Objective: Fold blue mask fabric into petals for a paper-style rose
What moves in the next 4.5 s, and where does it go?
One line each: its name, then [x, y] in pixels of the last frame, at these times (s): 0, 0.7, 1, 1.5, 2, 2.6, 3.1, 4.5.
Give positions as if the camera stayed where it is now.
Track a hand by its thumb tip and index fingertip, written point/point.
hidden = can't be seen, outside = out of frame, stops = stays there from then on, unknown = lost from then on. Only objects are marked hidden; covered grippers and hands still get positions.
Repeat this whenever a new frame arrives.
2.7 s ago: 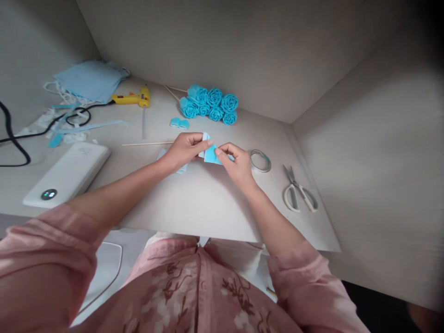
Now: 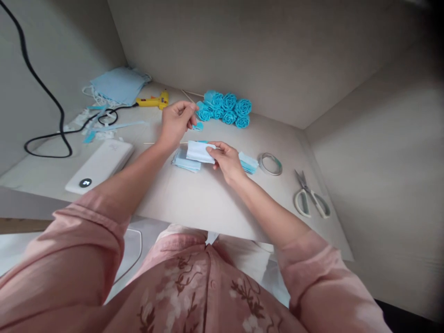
blue and white mask fabric square: [201, 152] [190, 154] [199, 158] hidden hidden hidden hidden hidden
stack of blue mask fabric squares: [186, 163] [186, 163] [197, 164] [228, 146] [226, 153] [218, 148] [219, 143] [224, 154]
left hand: [196, 104]/[198, 112] [201, 112]/[204, 118] [212, 118]/[212, 126] [225, 148]/[220, 142] [223, 158]/[223, 147] [219, 152]/[214, 147] [223, 143]/[221, 140] [223, 158]/[219, 150]
right hand: [206, 146]/[207, 145] [191, 158]/[189, 148] [202, 159]/[205, 158] [224, 149]/[229, 144] [222, 158]/[230, 136] [236, 152]/[242, 130] [240, 152]/[238, 138] [230, 157]/[228, 154]

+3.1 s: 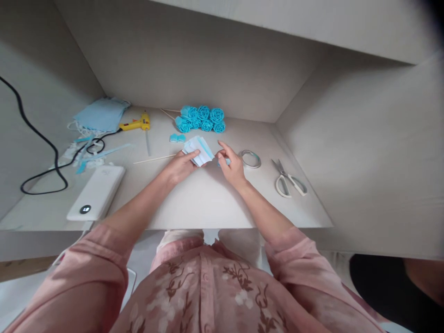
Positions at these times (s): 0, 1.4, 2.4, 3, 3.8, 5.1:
stack of blue mask fabric squares: [198, 151] [206, 159] stops
left hand: [202, 150]/[201, 147] [206, 163]/[202, 156] [205, 157]/[201, 158] [203, 155]/[200, 158] [199, 151]/[198, 155] [205, 158]/[209, 154]
right hand: [219, 154]/[215, 143] [212, 160]/[211, 158] [208, 162]/[211, 146] [211, 161]/[211, 147] [210, 160]/[211, 146] [221, 153]/[216, 149]

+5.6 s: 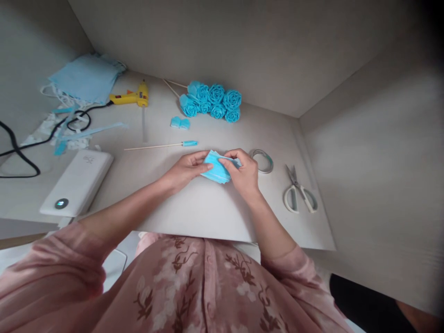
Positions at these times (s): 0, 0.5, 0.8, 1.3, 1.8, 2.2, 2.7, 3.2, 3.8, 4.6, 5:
left hand: [215, 166]/[219, 158] [217, 171]/[222, 155] [213, 170]/[219, 152] [204, 144]/[217, 154] [212, 158]/[219, 159] [212, 164]/[219, 157] [210, 159]/[215, 153] [216, 163]/[221, 158] [216, 163]/[221, 159] [213, 160]/[217, 155] [211, 159]/[216, 153]
right hand: [220, 158]/[223, 159] [228, 153]/[223, 154] [227, 153]/[223, 151] [222, 159]/[219, 161] [225, 156]/[221, 154] [233, 152]/[227, 152] [229, 164]/[229, 164] [225, 158]/[224, 159] [225, 158]/[221, 152] [246, 148]/[243, 148] [214, 170]/[211, 171]

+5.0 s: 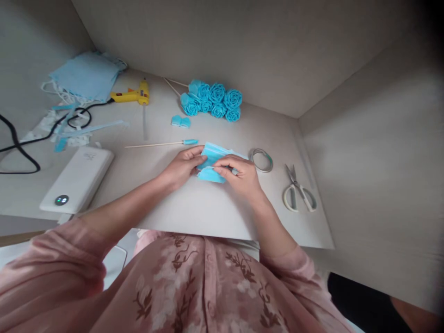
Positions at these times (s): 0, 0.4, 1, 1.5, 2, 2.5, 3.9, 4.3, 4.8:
left hand: [212, 157]/[216, 151] [218, 159]/[223, 155] [216, 161]/[222, 158] [213, 161]/[222, 158] [212, 158]/[218, 159] [208, 153]/[207, 156] [214, 158]/[216, 163] [212, 155]/[213, 160] [213, 159]/[216, 158]
right hand: [215, 168]/[212, 169] [218, 159]/[215, 157] [218, 159]/[217, 159] [218, 159]/[217, 159] [218, 159]/[218, 162] [229, 167]/[232, 168] [218, 160]/[216, 162] stops

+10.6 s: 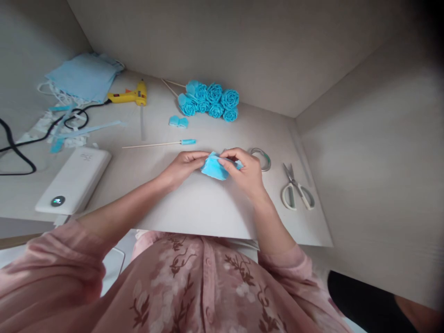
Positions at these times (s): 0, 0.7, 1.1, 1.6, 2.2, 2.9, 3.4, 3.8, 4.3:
stack of blue mask fabric squares: [214, 166] [214, 168] [211, 162] [204, 159] [205, 158] [207, 159] [208, 160] [209, 157] [210, 164]
left hand: [212, 159]/[216, 157] [215, 163]/[214, 163] [212, 163]/[211, 150] [200, 162]/[207, 143] [201, 161]/[209, 142] [207, 158]/[204, 135] [209, 160]/[207, 137] [206, 155]/[204, 153] [203, 158]/[202, 161]
right hand: [220, 160]/[218, 160] [216, 161]/[215, 157] [214, 162]/[211, 156] [207, 167]/[206, 159] [209, 165]/[206, 157] [207, 164]/[211, 161] [214, 158]/[214, 158] [215, 156]/[215, 154] [228, 149]/[213, 150]

